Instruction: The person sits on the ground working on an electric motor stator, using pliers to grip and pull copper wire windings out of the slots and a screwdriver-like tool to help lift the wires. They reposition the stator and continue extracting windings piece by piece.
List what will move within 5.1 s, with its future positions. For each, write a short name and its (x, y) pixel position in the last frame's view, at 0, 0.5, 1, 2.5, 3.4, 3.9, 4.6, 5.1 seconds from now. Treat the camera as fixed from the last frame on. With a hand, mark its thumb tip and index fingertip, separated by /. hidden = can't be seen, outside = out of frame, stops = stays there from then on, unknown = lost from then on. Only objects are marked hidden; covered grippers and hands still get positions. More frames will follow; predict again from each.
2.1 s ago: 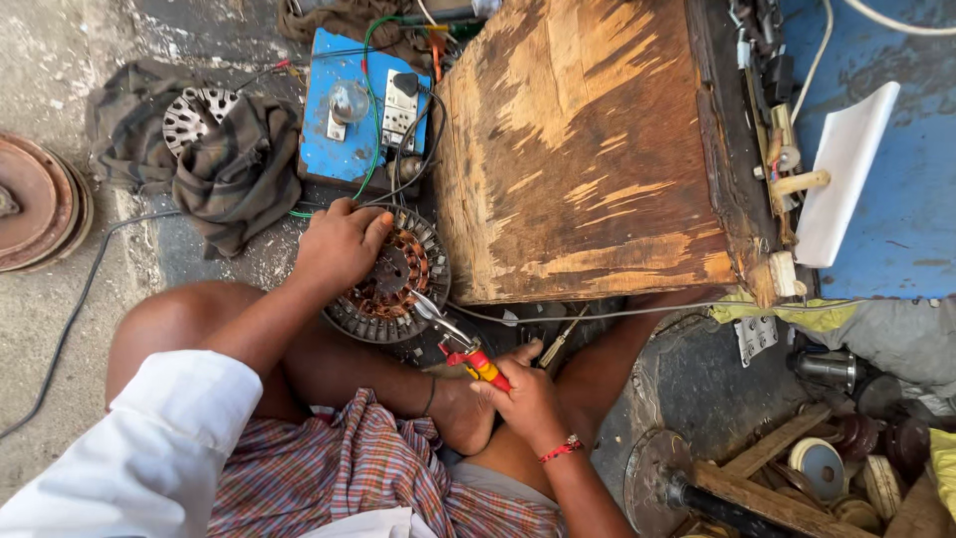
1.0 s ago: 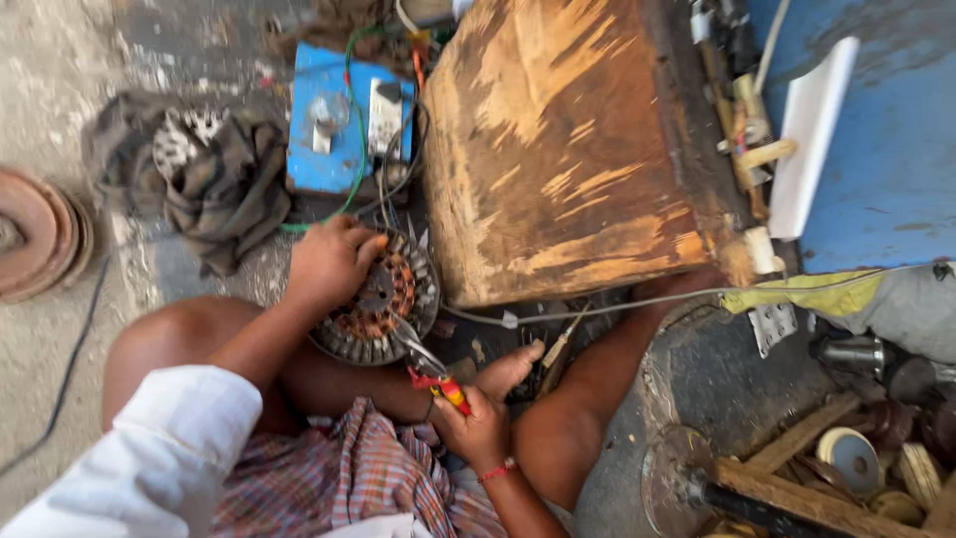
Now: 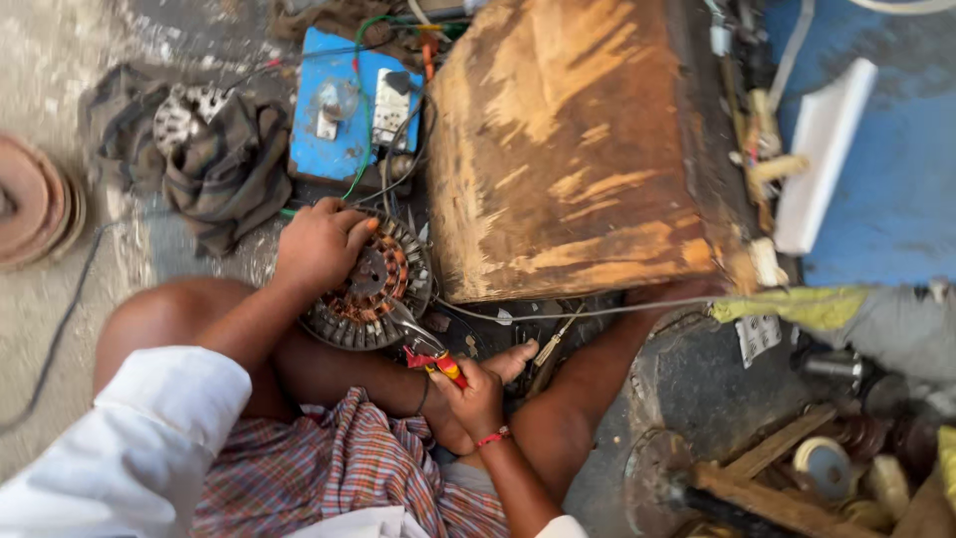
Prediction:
red and yellow handled pliers: (433, 354) (431, 351) (440, 345) (437, 338) (428, 264) (469, 316) (424, 327) (420, 307)
round motor stator with copper windings: (366, 281) (365, 274) (360, 279) (359, 270) (363, 274) (363, 270) (351, 266) (349, 254)
left hand: (371, 224)/(363, 220) (374, 217)/(366, 212) (371, 219)/(364, 216) (362, 208)/(354, 207) (377, 217)/(365, 219) (372, 212)/(360, 209) (346, 205)/(337, 199) (356, 191)/(344, 179)
right hand: (433, 377)/(450, 370) (441, 391)/(439, 375) (448, 377)/(456, 362) (440, 360)/(457, 351) (467, 247)/(478, 243) (495, 340)/(515, 327) (433, 332)/(439, 318) (420, 311)/(431, 306)

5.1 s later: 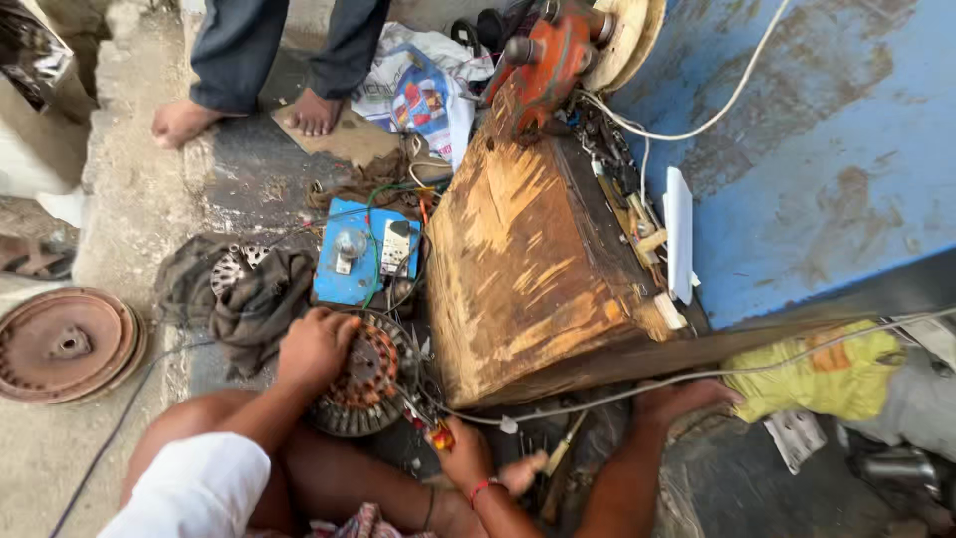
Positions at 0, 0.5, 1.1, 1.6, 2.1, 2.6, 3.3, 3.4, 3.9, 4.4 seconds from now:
red and yellow handled pliers: (429, 426) (441, 411) (429, 430) (432, 419) (439, 390) (486, 441) (463, 486) (455, 488) (460, 471) (459, 474)
round motor stator with copper windings: (360, 372) (359, 370) (358, 368) (358, 374) (360, 374) (398, 414) (385, 405) stops
left hand: (366, 316)/(357, 309) (359, 319)/(353, 316) (355, 318)/(346, 315) (362, 325)/(354, 320) (367, 318)/(359, 320) (419, 359)/(413, 354) (400, 361)/(398, 343) (400, 372)/(398, 350) (394, 375)/(400, 354) (386, 378)/(400, 357)
right hand: (429, 430)/(439, 425) (456, 433)/(474, 424) (421, 427)/(432, 423) (449, 445)/(471, 437) (478, 399)/(482, 399) (515, 465)/(534, 454) (462, 532)/(469, 518) (459, 533)/(471, 522) (474, 510)/(497, 498) (467, 507)/(493, 500)

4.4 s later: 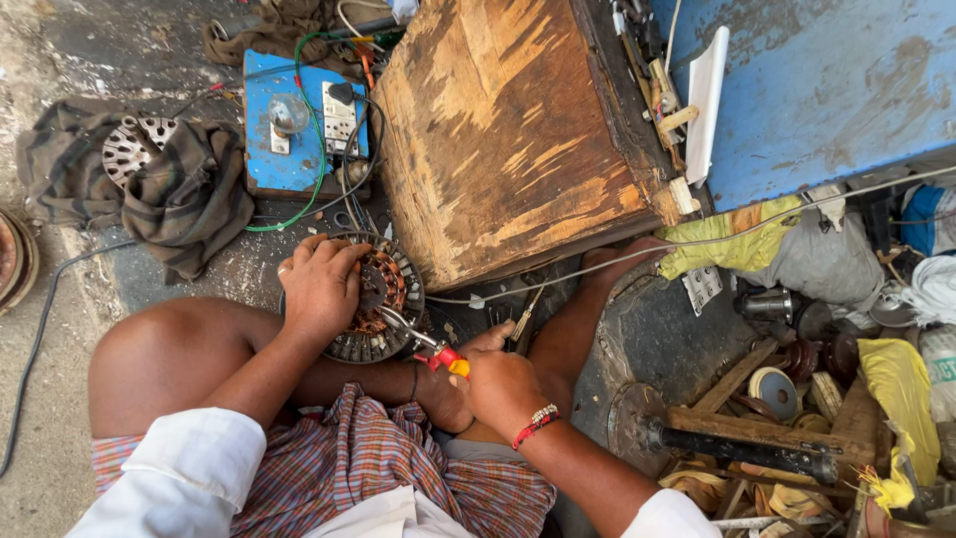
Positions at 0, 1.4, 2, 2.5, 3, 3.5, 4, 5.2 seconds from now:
red and yellow handled pliers: (439, 353) (420, 349) (409, 354) (403, 363) (408, 357) (401, 348) (414, 336) (404, 321)
round motor stator with copper windings: (360, 296) (350, 294) (337, 293) (335, 298) (340, 295) (337, 289) (337, 288) (334, 278)
left hand: (354, 269)/(366, 246) (334, 262)/(350, 245) (318, 263)/(335, 243) (315, 264)/(331, 250) (318, 265)/(337, 247) (316, 257)/(321, 227) (324, 257)/(327, 232) (299, 249)/(289, 224)
right hand: (451, 380)/(473, 371) (425, 366)/(438, 352) (416, 390)/(431, 346) (429, 390)/(426, 383) (434, 386)/(444, 371) (424, 380)/(442, 374) (435, 364)/(466, 359) (426, 340)/(422, 348)

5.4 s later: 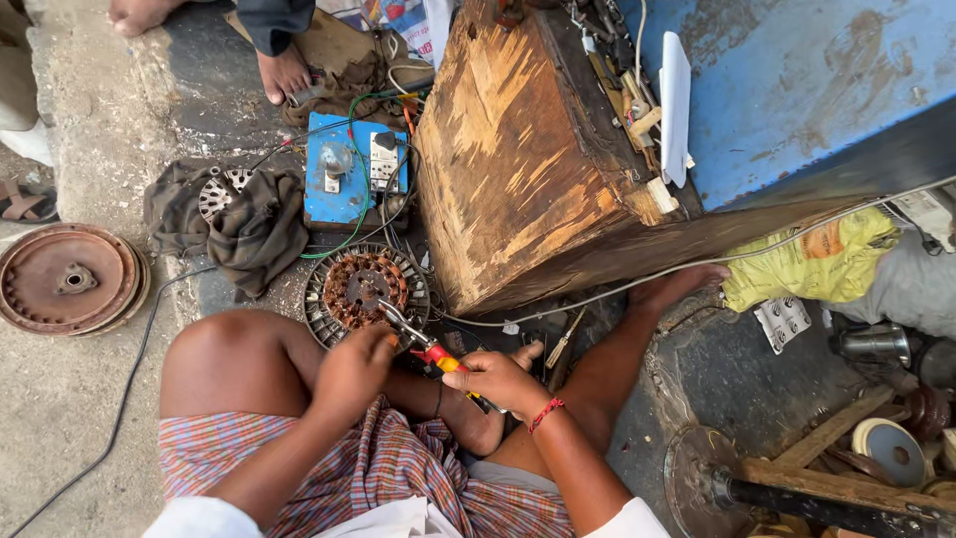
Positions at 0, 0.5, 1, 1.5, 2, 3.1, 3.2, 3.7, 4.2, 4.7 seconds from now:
red and yellow handled pliers: (430, 348) (429, 356) (441, 352) (453, 350) (460, 322) (469, 353) (471, 347) (468, 384) (471, 353) (448, 322)
round motor stator with copper windings: (366, 294) (371, 302) (376, 306) (377, 309) (379, 310) (397, 324) stops
left hand: (390, 336)/(388, 326) (361, 274)/(344, 248) (373, 264)/(372, 254) (378, 267)/(378, 257) (379, 266)/(377, 255) (403, 279)/(402, 273) (400, 279)/(400, 272) (399, 283)/(398, 280) (396, 271)/(397, 266) (403, 281)/(402, 275)
right hand: (452, 380)/(454, 383) (452, 391)/(457, 396) (461, 376)/(476, 385) (460, 382)/(495, 372) (500, 337)/(507, 328) (487, 378)/(518, 360) (488, 375)/(519, 358) (470, 405)/(491, 395) (487, 371)/(506, 357) (482, 311)/(490, 312)

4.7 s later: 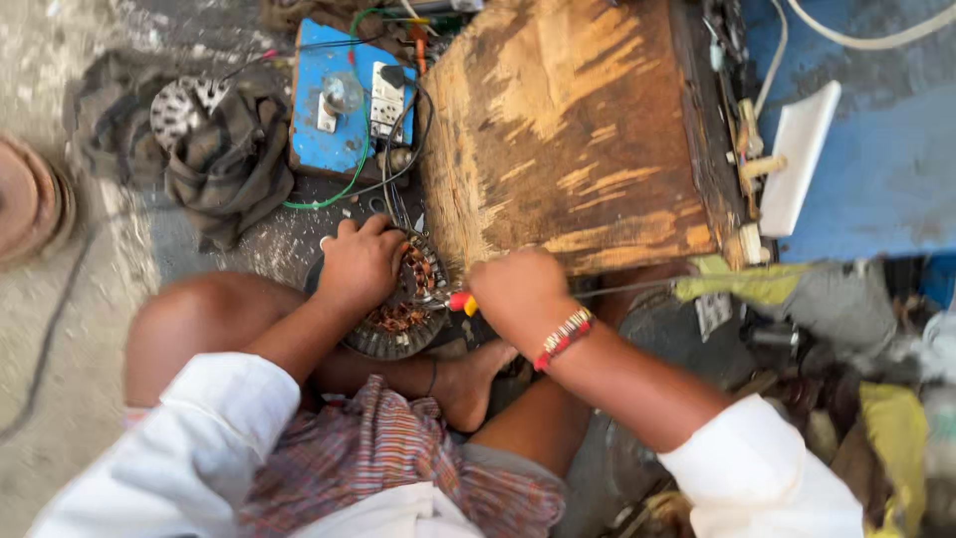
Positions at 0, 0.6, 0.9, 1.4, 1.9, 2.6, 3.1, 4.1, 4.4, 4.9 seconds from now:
red and yellow handled pliers: (453, 302) (453, 336) (437, 341) (446, 320) (427, 345) (455, 312) (454, 286) (434, 319) (448, 340) (371, 372)
round motor stator with copper windings: (387, 293) (378, 286) (376, 286) (377, 281) (377, 291) (372, 282) (384, 293) (369, 286) (372, 279) (365, 276)
left hand: (404, 248)/(401, 240) (387, 237)/(384, 228) (391, 243)/(388, 234) (383, 222)/(380, 213) (388, 233)/(384, 227) (378, 227)/(377, 218) (402, 238)/(397, 229) (373, 240)/(373, 233) (372, 234)/(372, 221) (382, 351)/(384, 336)
right hand: (491, 296)/(498, 297) (453, 350)/(482, 346) (435, 365)/(458, 355) (448, 343)/(477, 334) (420, 354)/(443, 348) (463, 332)/(486, 319) (489, 273)/(493, 271) (418, 330)/(431, 336) (441, 364)/(460, 362) (375, 414)/(397, 388)

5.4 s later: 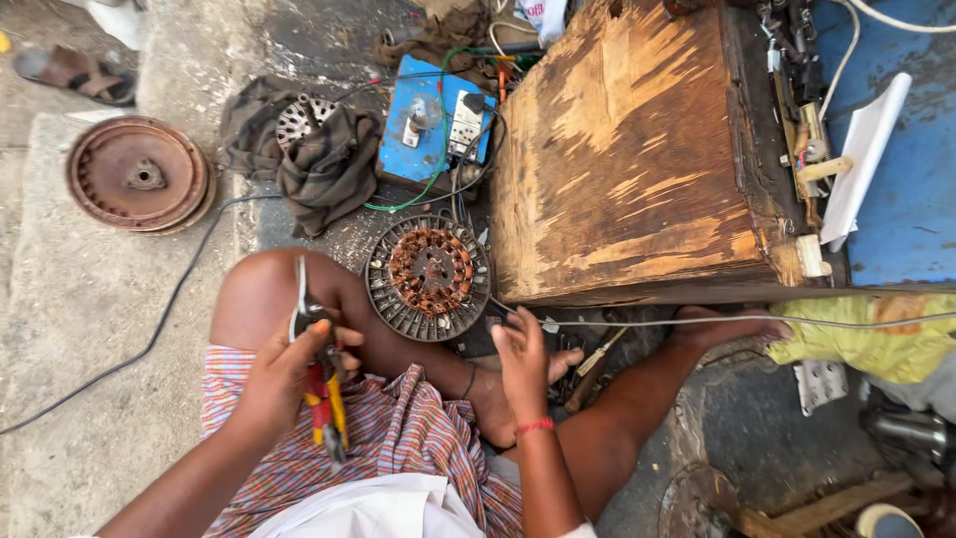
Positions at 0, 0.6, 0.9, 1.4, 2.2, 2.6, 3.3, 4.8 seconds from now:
red and yellow handled pliers: (318, 366) (303, 362) (350, 391) (374, 383) (385, 394) (371, 382) (380, 383) (382, 377)
long screwdriver with tan handle: (597, 353) (597, 353) (611, 350) (614, 373) (511, 411) (505, 413) (452, 362) (464, 363)
left hand: (319, 326)/(332, 324) (309, 332)/(324, 324) (361, 354)/(374, 350) (369, 339)/(403, 345) (373, 351)/(409, 362) (369, 342)/(396, 334) (412, 370)/(396, 354) (381, 342)/(388, 326)
right hand: (498, 329)/(518, 309) (508, 341)/(511, 330) (592, 351)/(600, 362) (617, 358)/(609, 358) (551, 457)/(547, 435) (552, 451)/(552, 428) (455, 416)/(461, 405) (490, 418)/(498, 400)

